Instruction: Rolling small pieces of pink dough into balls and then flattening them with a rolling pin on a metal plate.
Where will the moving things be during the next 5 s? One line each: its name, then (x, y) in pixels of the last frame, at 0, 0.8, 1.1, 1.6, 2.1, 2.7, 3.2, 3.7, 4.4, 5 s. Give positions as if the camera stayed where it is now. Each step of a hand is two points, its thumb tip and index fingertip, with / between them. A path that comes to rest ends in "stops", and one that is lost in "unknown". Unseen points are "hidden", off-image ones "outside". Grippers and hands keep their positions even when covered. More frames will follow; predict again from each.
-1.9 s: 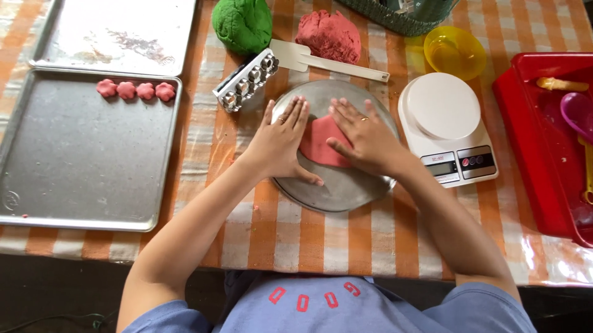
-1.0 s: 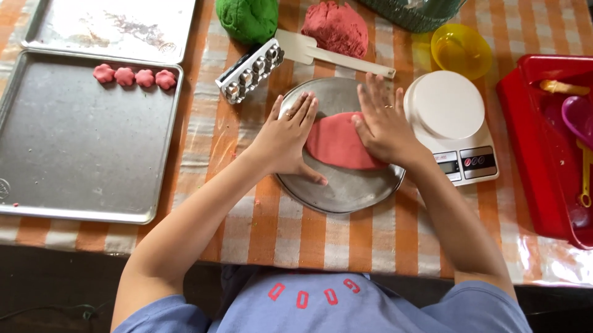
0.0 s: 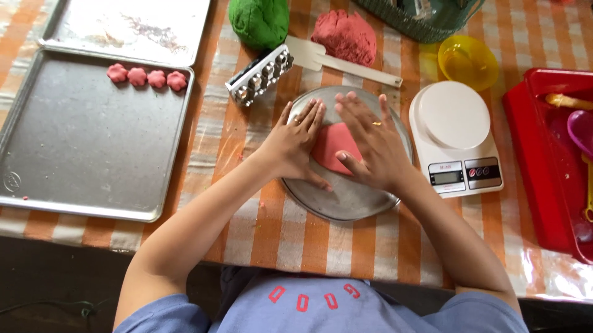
right hand: (331, 157)/(335, 105) (338, 149)/(339, 100) (335, 150)/(345, 98) (364, 129)/(386, 79) (339, 150)/(354, 98) (348, 136)/(369, 80) (327, 150)/(347, 93) (322, 157)/(340, 100) (328, 149)/(356, 92) (323, 180)/(332, 125)

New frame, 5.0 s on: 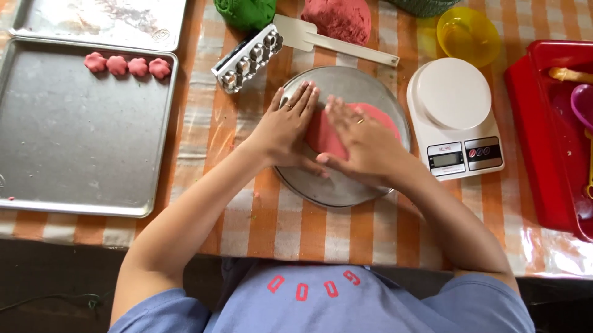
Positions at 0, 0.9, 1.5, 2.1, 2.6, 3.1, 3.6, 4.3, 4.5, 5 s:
left hand: (324, 180)/(317, 91) (310, 181)/(310, 86) (309, 175)/(309, 89) (308, 176)/(310, 86) (313, 178)/(311, 87) (309, 177)/(311, 84) (307, 177)/(310, 84) (314, 179)/(312, 87) (312, 179)/(312, 89) (336, 217)/(380, 153)
right hand: (317, 167)/(326, 109) (310, 160)/(313, 99) (302, 177)/(299, 128) (316, 148)/(321, 94) (332, 125)/(341, 78) (345, 116)/(352, 73) (357, 120)/(367, 59) (326, 142)/(331, 82) (332, 135)/(327, 92) (367, 100)/(368, 76)

